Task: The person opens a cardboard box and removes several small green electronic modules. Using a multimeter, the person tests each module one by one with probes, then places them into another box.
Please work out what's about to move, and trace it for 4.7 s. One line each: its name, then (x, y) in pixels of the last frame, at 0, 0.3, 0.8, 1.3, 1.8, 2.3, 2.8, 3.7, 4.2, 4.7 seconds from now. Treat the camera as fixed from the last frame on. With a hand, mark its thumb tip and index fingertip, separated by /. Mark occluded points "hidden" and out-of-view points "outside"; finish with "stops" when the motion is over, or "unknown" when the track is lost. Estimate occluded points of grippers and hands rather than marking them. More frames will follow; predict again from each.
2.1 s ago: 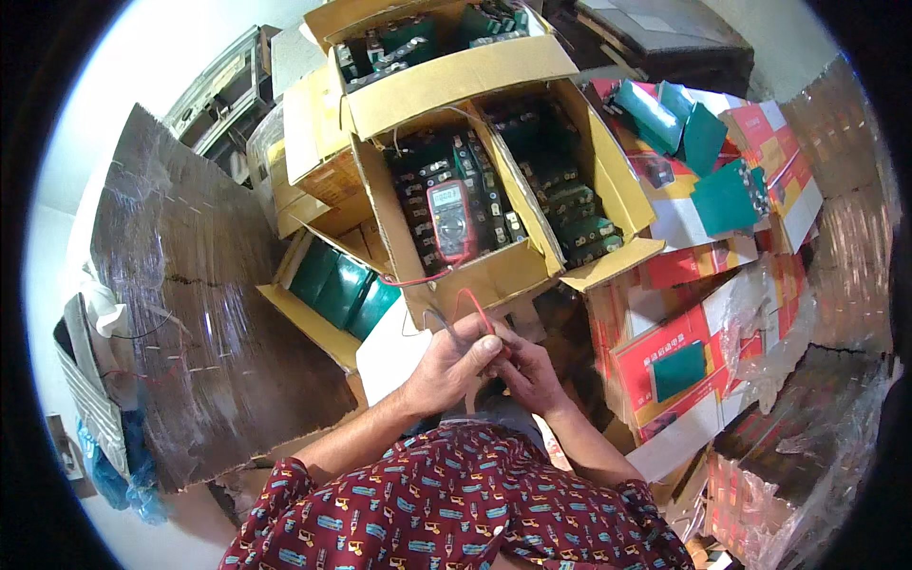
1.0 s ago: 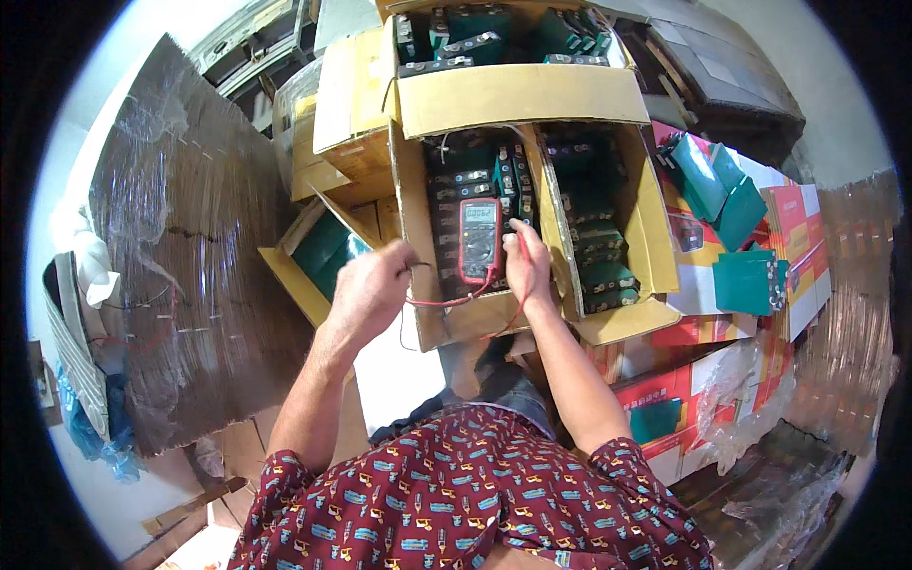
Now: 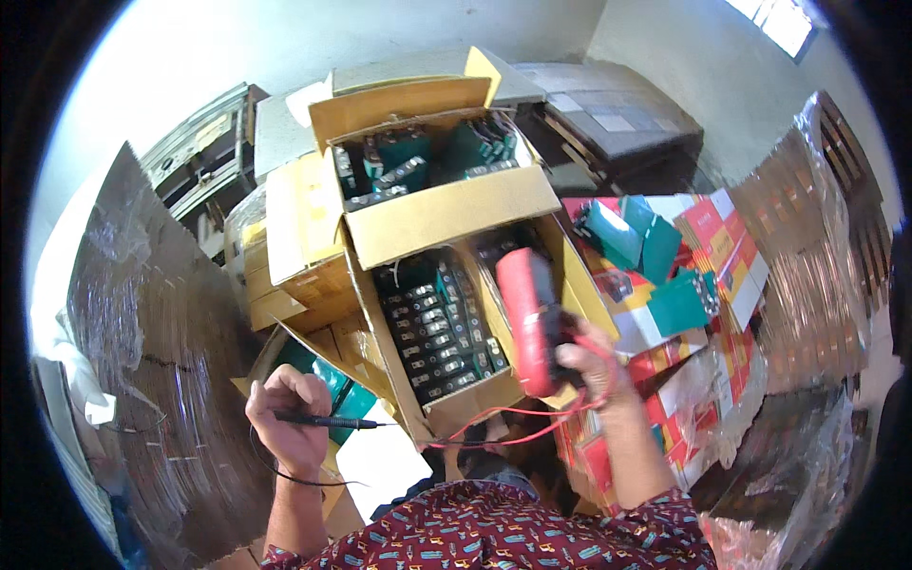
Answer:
red digital multimeter: (530, 321) (559, 182) (413, 178) (454, 323) (440, 334) stops
red test probe: (591, 346) (625, 216) (451, 188) (493, 330) (467, 323) (430, 181) (418, 199) stops
black test probe: (328, 420) (324, 422) (367, 411) (367, 389) (353, 320) (346, 230) stops
left hand: (255, 375)/(301, 399) (246, 371)/(307, 398) (303, 404)/(355, 407) (349, 386)/(357, 389) (353, 320)/(354, 315) (359, 216)/(352, 208) stops
right hand: (564, 352)/(543, 309) (596, 208)/(568, 179) (422, 187)/(419, 179) (465, 338)/(466, 314) (455, 324)/(455, 309) (435, 185)/(429, 180) (412, 200)/(409, 197) (411, 199)/(406, 195) stops

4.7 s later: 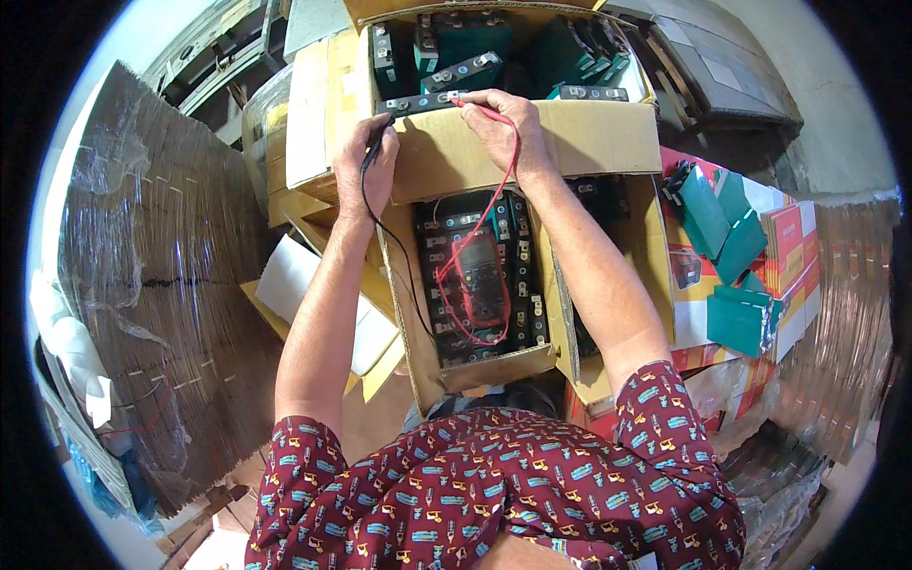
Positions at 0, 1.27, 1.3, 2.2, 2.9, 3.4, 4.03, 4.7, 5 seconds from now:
red test probe: (477, 108) (503, 81) (504, 80) (504, 82) (504, 78) (504, 77) (504, 83) (460, 64) (412, 52)
black test probe: (376, 140) (419, 114) (420, 114) (422, 112) (422, 108) (422, 106) (423, 111) (363, 85) (366, 84)
left hand: (390, 130)/(386, 117) (430, 109)/(425, 91) (432, 108)/(427, 91) (436, 105)/(430, 89) (439, 102)/(434, 88) (436, 98)/(429, 82) (437, 106)/(433, 91) (376, 75)/(373, 67) (376, 76)/(375, 65)
right hand: (463, 109)/(460, 99) (498, 84)/(495, 74) (498, 83)/(496, 73) (497, 85)/(494, 74) (498, 76)/(495, 69) (496, 76)/(493, 69) (497, 82)/(497, 74) (460, 68)/(457, 62) (400, 53)/(398, 41)

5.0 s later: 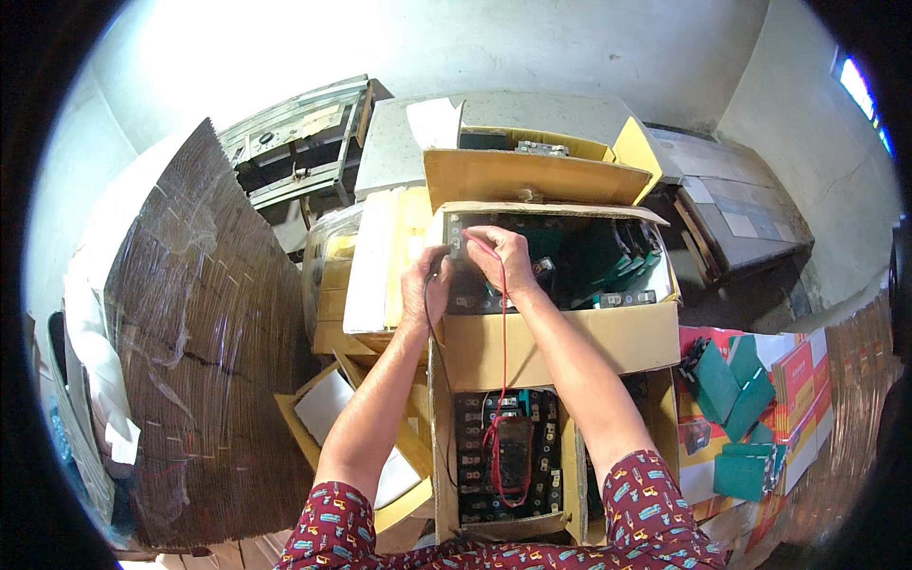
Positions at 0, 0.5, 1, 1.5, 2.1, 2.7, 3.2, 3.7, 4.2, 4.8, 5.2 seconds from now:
red test probe: (480, 244) (471, 234) (469, 232) (469, 232) (466, 236) (518, 251) (520, 258) (525, 259) (521, 260) (517, 250) (522, 250)
black test probe: (436, 265) (436, 265) (433, 257) (429, 256) (423, 260) (464, 237) (461, 202) (475, 205) (473, 205) (463, 194) (472, 192)
left hand: (446, 259)/(446, 248) (447, 260)/(445, 249) (445, 252)/(443, 245) (444, 250)/(442, 241) (446, 252)/(443, 247) (473, 235)/(472, 219) (475, 206)/(477, 201) (485, 216)/(483, 210) (483, 215)/(482, 210) (480, 206)/(476, 196) (481, 204)/(475, 198)
right hand: (470, 244)/(469, 230) (461, 239)/(465, 233) (455, 233)/(464, 230) (454, 231)/(458, 222) (458, 232)/(467, 232) (506, 247)/(510, 232) (506, 251)/(506, 242) stops

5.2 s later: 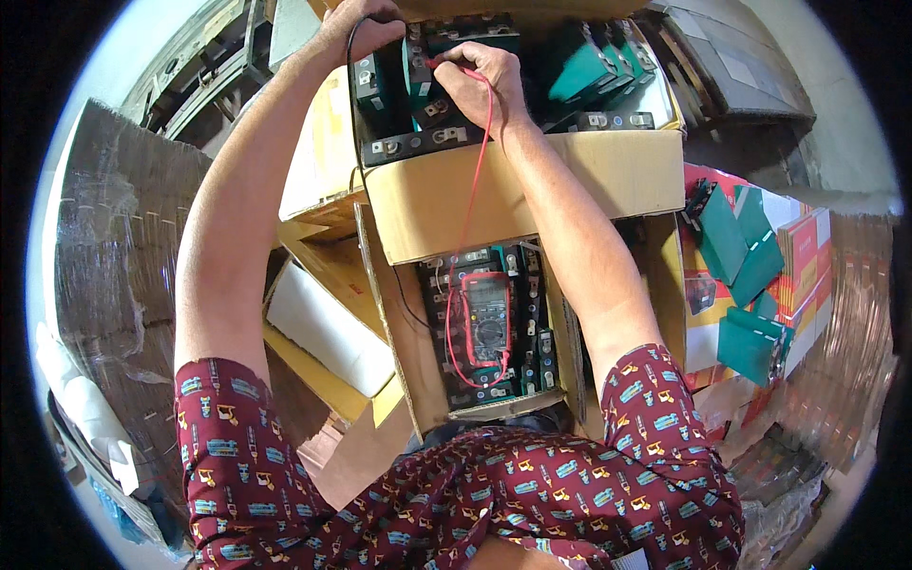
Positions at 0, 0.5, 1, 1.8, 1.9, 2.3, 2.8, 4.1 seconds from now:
red test probe: (459, 68) (462, 68) (457, 75) (528, 35) (525, 49) (320, 340) hidden (616, 300)
black test probe: (383, 17) (388, 18) (393, 26) outside outside hidden hidden (404, 211)
left hand: (397, 28)/(390, 24) (401, 28)/(392, 22) (406, 34)/(399, 26) outside outside outside unknown
right hand: (438, 67)/(438, 64) (439, 67)/(442, 63) (448, 73)/(450, 67) (522, 40)/(521, 30) (510, 50)/(505, 37) (199, 276)/(117, 220) unknown

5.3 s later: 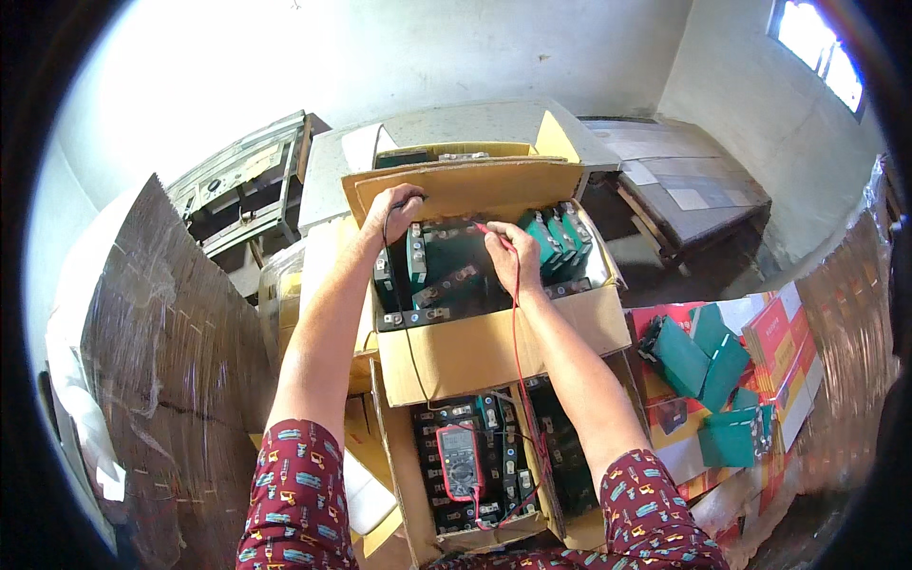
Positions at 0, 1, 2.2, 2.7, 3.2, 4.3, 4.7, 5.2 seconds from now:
black test probe: (409, 199) (416, 217) (416, 207) (416, 208) (416, 208) (417, 219) stops
left hand: (418, 200)/(421, 193) (427, 222)/(429, 216) stops

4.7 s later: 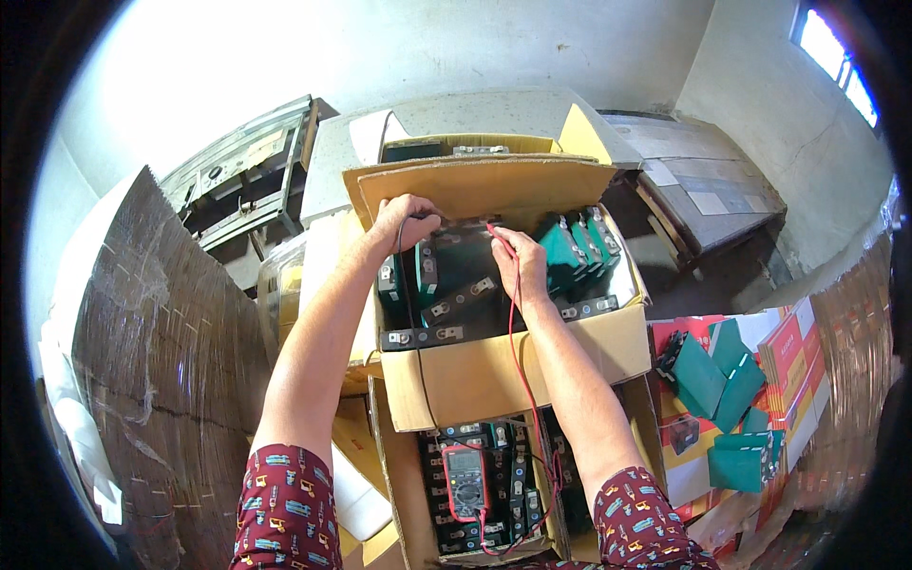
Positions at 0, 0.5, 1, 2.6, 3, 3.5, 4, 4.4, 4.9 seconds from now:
red test probe: (500, 238) (501, 238) (501, 237) (510, 234) (519, 261) (511, 258) (510, 259) (512, 252) (513, 251)
black test probe: (425, 215) (426, 216) (424, 214) (422, 216) (425, 240) (430, 233) (428, 234) (425, 219) (428, 221)
left hand: (437, 222)/(437, 218) (437, 223)/(438, 216) (436, 220)/(437, 214) (437, 222)/(437, 219) (441, 244)/(441, 239) (442, 239)/(440, 231) (442, 240)/(441, 232) (441, 229)/(435, 225) (441, 232)/(433, 230)
right hand: (495, 243)/(495, 229) (495, 243)/(495, 229) (495, 243)/(496, 230) (505, 238)/(506, 226) (516, 265)/(518, 252) (503, 258)/(506, 242) (502, 260)/(503, 244) (501, 253)/(502, 237) (500, 253)/(502, 237)

